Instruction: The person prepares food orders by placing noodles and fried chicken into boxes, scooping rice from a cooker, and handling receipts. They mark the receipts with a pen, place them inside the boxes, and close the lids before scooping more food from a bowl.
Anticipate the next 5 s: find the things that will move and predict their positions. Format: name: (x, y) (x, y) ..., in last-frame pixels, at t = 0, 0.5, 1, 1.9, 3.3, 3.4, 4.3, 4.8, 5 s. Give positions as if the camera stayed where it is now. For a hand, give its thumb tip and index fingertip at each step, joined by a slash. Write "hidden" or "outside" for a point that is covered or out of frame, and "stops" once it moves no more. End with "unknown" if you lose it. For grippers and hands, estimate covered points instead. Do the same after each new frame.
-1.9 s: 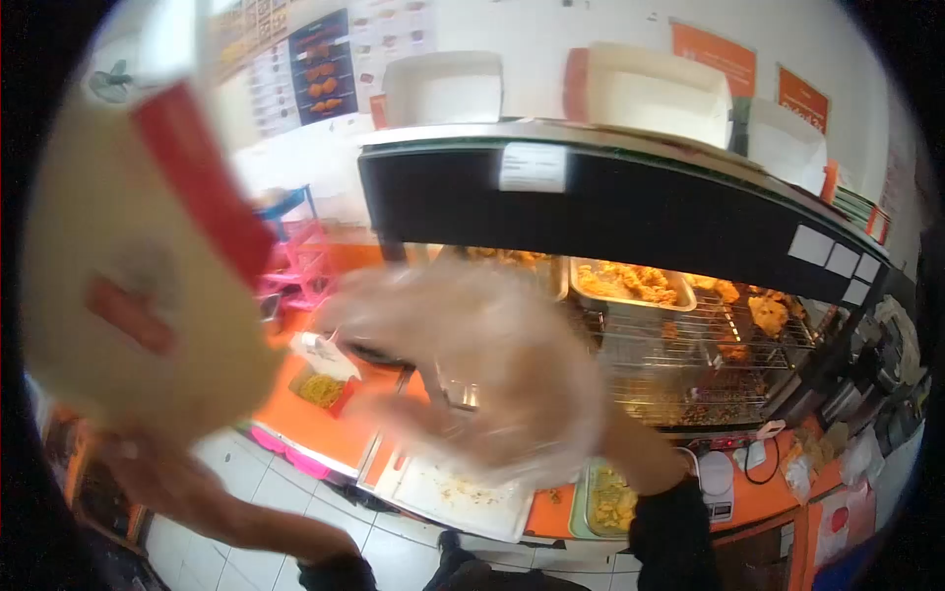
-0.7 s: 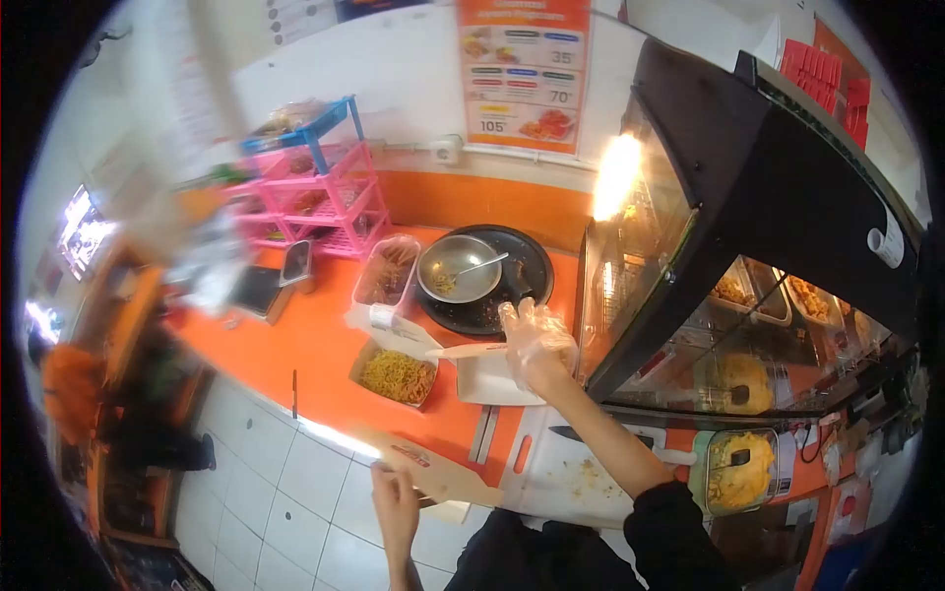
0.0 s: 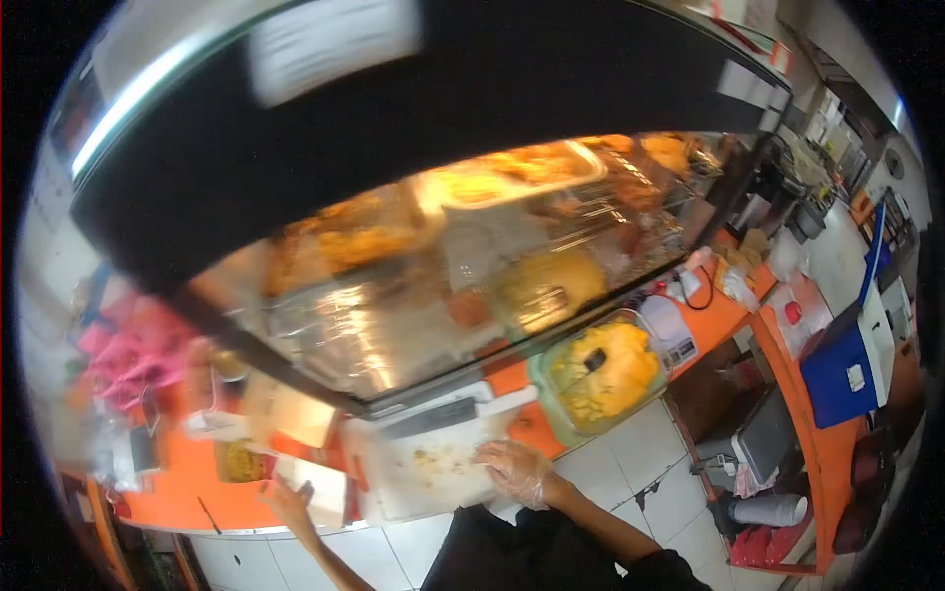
steel rice cooker lid: hidden (781, 159) (781, 159) (791, 142) (802, 120) (804, 121) (818, 173) hidden hidden
white wrapped rice portion: hidden hidden hidden hidden hidden hidden (790, 235) (690, 470) (663, 511)
white wrapped rice portion: hidden hidden hidden hidden hidden hidden (798, 224) (708, 427) (686, 457)
left hand: (275, 474)/(268, 478) (500, 386)/(445, 391) (745, 224)/(739, 221) (780, 169)/(786, 164) (798, 126)/(804, 122) (798, 127)/(804, 123) (785, 222)/(777, 216) (682, 478)/(663, 469) (663, 523)/(644, 511)
right hand: (490, 469)/(477, 461) (708, 412)/(697, 406) (783, 303)/(773, 297) (801, 180)/(803, 172) (762, 164)/(751, 158) (766, 162)/(755, 155) (777, 243)/(759, 238) (723, 423)/(693, 429) (701, 456)/(666, 462)

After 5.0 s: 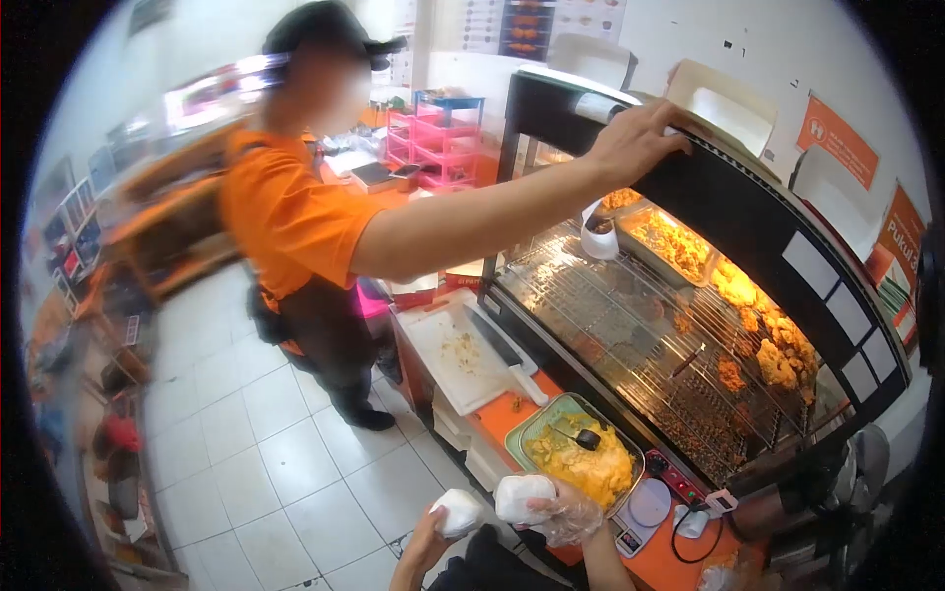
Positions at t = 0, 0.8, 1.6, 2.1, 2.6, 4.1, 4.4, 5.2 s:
white wrapped rice portion: (456, 513) (428, 362) (409, 295) (400, 255) (412, 280) hidden hidden hidden
white wrapped rice portion: (524, 498) (527, 345) (483, 305) (468, 235) (457, 246) hidden hidden hidden
left hand: (445, 505)/(455, 498) (417, 363)/(428, 364) (404, 294)/(413, 295) (402, 257)/(397, 258) (410, 277)/(408, 271) (470, 406)/(477, 406) (450, 400)/(450, 399) (493, 340)/(501, 337)
right hand: (529, 505)/(515, 486) (534, 317)/(525, 314) (471, 280)/(483, 272) (453, 223)/(469, 213) (446, 224)/(453, 220) (710, 551)/(714, 553) (689, 536)/(693, 538) (695, 526)/(709, 528)

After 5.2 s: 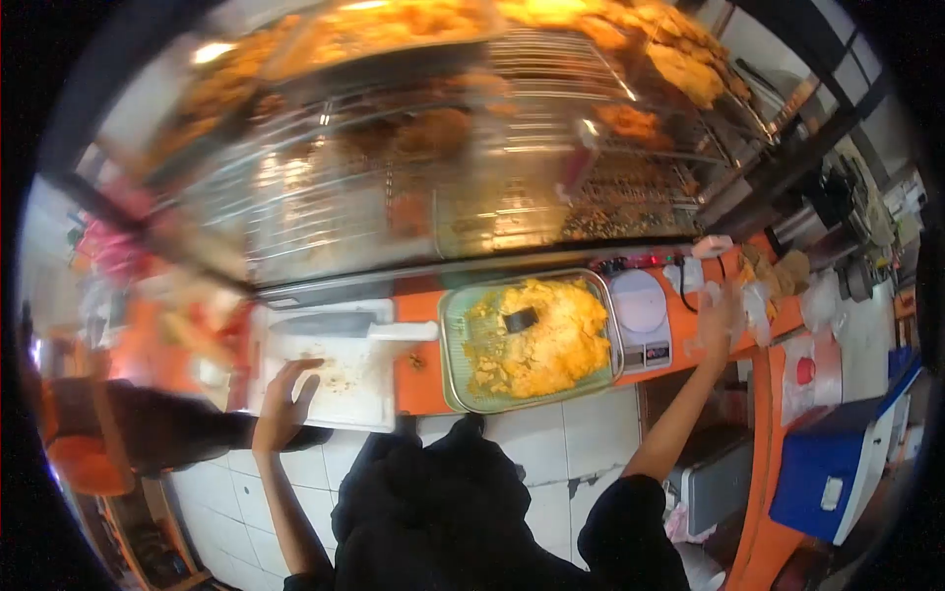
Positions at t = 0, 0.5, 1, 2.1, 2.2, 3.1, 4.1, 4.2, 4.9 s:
fried chicken piece: hidden hidden hidden (198, 275) (233, 280) hidden hidden hidden hidden
fried chicken piece: (629, 123) (629, 123) (629, 123) hidden hidden hidden (648, 127) (650, 123) (680, 162)
left hand: (315, 381)/(317, 364) (325, 396)/(329, 384) (326, 395)/(331, 387) (241, 402)/(236, 403) (235, 393)/(235, 398) (237, 405)/(252, 404) (405, 438)/(411, 431) (396, 449)/(401, 444) (380, 463)/(385, 464)
right hand: (707, 293)/(721, 283) (700, 135)/(701, 119) (684, 116)/(691, 100) (218, 277)/(221, 254) (251, 284)/(257, 276) (441, 238)/(440, 210) (652, 97)/(664, 84) (655, 108)/(669, 93) (674, 186)/(697, 160)

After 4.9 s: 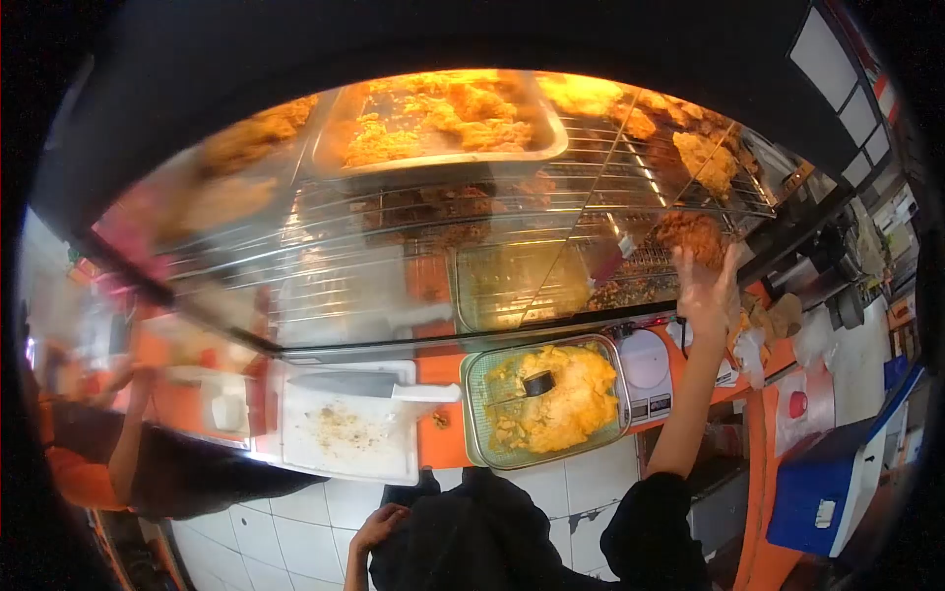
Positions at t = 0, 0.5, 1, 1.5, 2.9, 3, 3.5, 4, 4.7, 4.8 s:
red and cream takeout box: (225, 333) (225, 333) (225, 333) (248, 331) (231, 341) stops
fried chicken piece: (690, 239) (560, 382) (233, 409) (244, 413) stops
sliding glass door: (428, 229) (428, 229) hidden hidden (556, 248) (582, 244) (644, 245) (640, 231) stops
left hand: (403, 513)/(407, 512) (352, 497)/(364, 499) (217, 456)/(223, 454) (203, 425)/(202, 414) (222, 396)/(219, 381) (240, 399)/(238, 382) (311, 412)/(314, 395) (503, 438)/(478, 397) (401, 407)/(389, 381) (386, 411)/(378, 380)
right hand: (684, 265)/(706, 238) (591, 387)/(552, 363) (223, 426)/(202, 400) (274, 338)/(275, 339) (683, 267)/(686, 257) (702, 268)/(722, 252) (746, 300)/(771, 255) (511, 374)/(509, 356) (425, 400)/(430, 370) (432, 404)/(434, 374)

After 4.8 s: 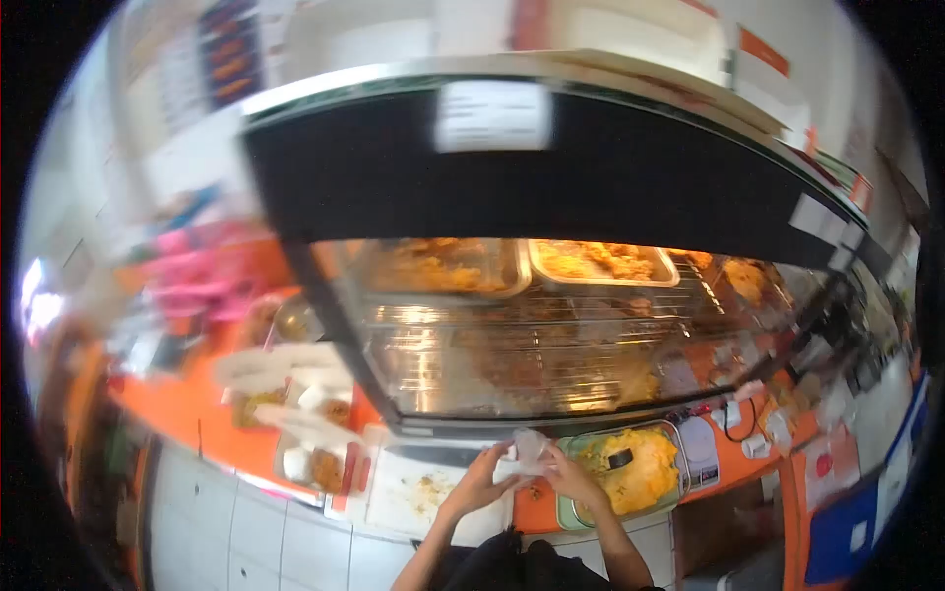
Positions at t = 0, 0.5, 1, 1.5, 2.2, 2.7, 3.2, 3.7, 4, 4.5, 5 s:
long paper receipt: (226, 395) (226, 395) (226, 395) (194, 397) (198, 382) (230, 364) (236, 367) (238, 380) (232, 378) (230, 360) (212, 339)
left hand: (522, 467)/(516, 442) (452, 458)/(436, 416) (205, 411)/(207, 407) (195, 394)/(192, 390) (200, 389)/(199, 384) (228, 377)/(236, 378) (237, 390)/(239, 388) (236, 398)/(237, 394) (235, 399)/(237, 395) (231, 413)/(232, 409) (210, 389)/(210, 386)
right hand: (543, 469)/(544, 447) (457, 448)/(428, 412) (245, 457)/(270, 459) (215, 442)/(217, 444) (192, 372)/(201, 343) (225, 334)/(227, 326) (228, 340)/(230, 336) (234, 352)/(236, 350) (225, 352)/(229, 353) (230, 357)/(232, 350) (213, 346)/(215, 334)

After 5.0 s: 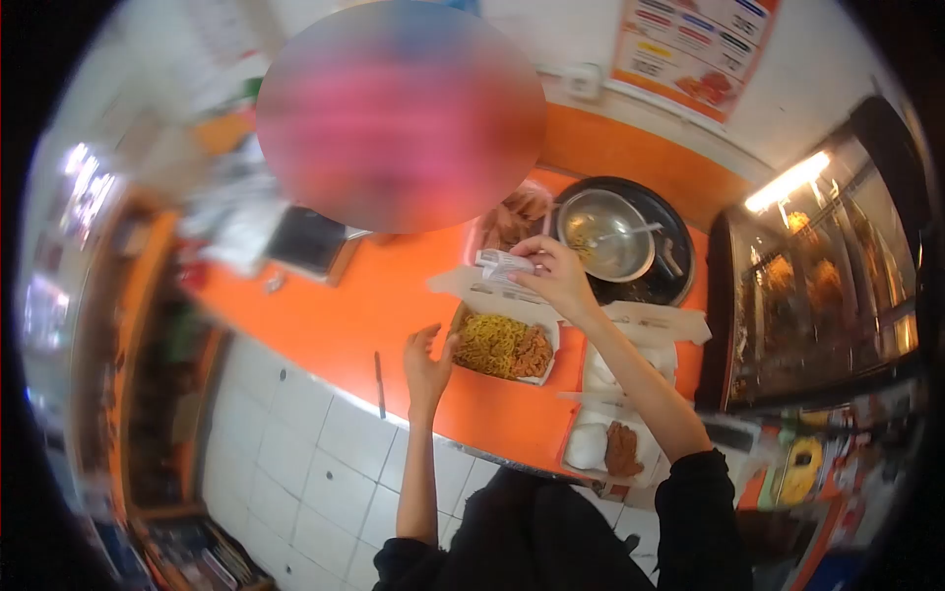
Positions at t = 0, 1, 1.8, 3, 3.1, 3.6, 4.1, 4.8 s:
long paper receipt: (505, 267) (201, 256) (188, 225) (344, 316) (362, 323) (399, 333) (399, 327) (401, 341)
left hand: (448, 336)/(443, 327) (200, 259)/(199, 250) (196, 230)/(182, 214) (346, 329)/(345, 282) (364, 333)/(360, 285) (395, 351)/(404, 289) (400, 340)/(397, 278) (397, 344)/(402, 322)
right hand: (512, 282)/(513, 257) (244, 106)/(243, 104) (274, 96)/(278, 94) (338, 353)/(353, 327) (363, 354)/(381, 339) (393, 379)/(396, 397) (406, 381)/(415, 385) (375, 390)/(377, 384)

